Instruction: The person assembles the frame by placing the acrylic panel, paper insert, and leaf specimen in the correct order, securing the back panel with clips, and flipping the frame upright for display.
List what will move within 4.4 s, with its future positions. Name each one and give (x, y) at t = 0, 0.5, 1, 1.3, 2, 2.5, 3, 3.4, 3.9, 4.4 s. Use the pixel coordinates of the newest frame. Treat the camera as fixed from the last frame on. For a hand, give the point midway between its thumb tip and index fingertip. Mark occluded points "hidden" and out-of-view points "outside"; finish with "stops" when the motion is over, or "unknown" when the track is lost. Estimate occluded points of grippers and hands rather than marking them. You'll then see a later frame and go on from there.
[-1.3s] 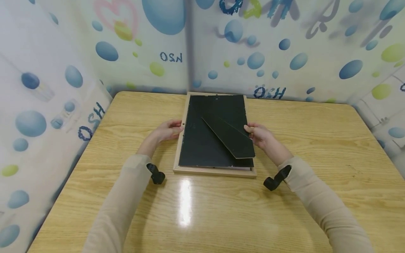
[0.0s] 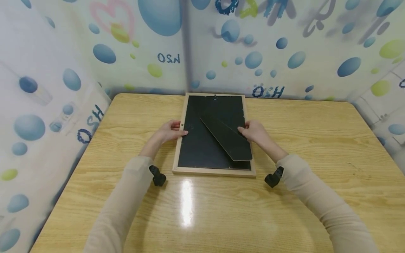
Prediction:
right hand: (238, 131) (238, 132) (240, 129) (241, 135) (237, 129) (229, 148) (218, 157) (216, 158) (208, 158) (223, 133)

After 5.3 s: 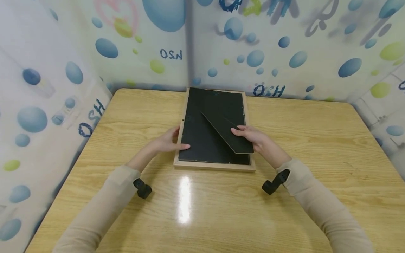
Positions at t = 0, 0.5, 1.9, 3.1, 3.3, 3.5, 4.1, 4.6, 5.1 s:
black back panel with stand: (215, 125) (216, 124) (216, 127) (217, 136) stops
wooden picture frame: (215, 127) (215, 127) (215, 128) (217, 136) stops
left hand: (185, 134) (185, 136) (181, 120) (182, 118) (183, 119) (183, 119) (183, 118) (183, 121) (184, 129)
right hand: (227, 130) (226, 129) (248, 108) (233, 100) (233, 102) (231, 106) (232, 105) (243, 113) (243, 123)

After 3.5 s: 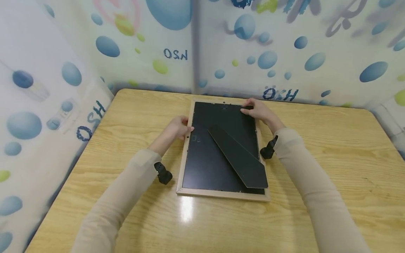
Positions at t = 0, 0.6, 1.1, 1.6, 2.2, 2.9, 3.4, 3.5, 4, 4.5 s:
left hand: (187, 123) (188, 122) (187, 125) (188, 134) (184, 140) stops
right hand: (239, 110) (240, 109) (252, 118) (252, 129) (248, 139) (245, 141) (252, 141) stops

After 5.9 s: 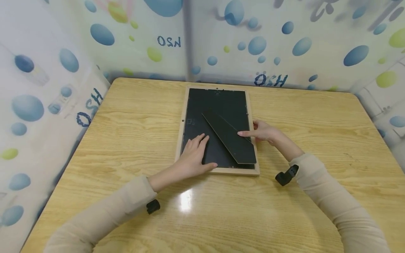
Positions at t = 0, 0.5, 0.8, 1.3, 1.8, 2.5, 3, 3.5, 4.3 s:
left hand: (209, 150) (210, 152) (210, 152) (213, 151) (201, 133) (182, 123) stops

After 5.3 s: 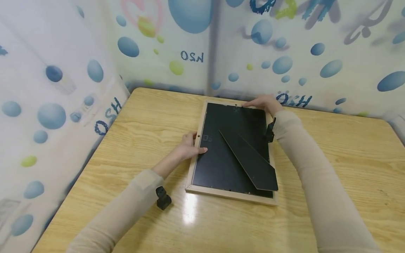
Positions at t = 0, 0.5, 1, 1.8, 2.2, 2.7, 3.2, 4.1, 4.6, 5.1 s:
right hand: (246, 101) (244, 103) (241, 106) (253, 101) (264, 110) (267, 125) (268, 129) (265, 127) (264, 130) (267, 147)

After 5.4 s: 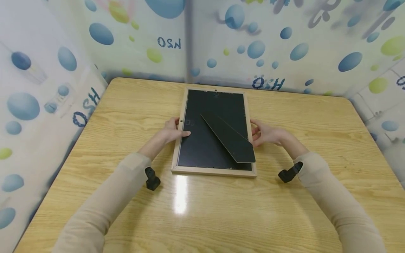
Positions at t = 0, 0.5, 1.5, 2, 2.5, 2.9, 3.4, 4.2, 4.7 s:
black back panel with stand: (215, 128) (215, 128) (216, 128) (215, 129) (216, 129) (216, 129) (217, 129) (221, 123) (222, 108)
wooden picture frame: (215, 129) (215, 129) (216, 129) (215, 130) (216, 130) (216, 130) (217, 130) (221, 125) (222, 108)
left hand: (181, 125) (181, 125) (181, 125) (182, 126) (181, 125) (179, 124) (181, 124) (179, 122) (177, 108)
right hand: (246, 132) (247, 134) (244, 135) (244, 135) (246, 124) (245, 123) (247, 124) (254, 119) (258, 104)

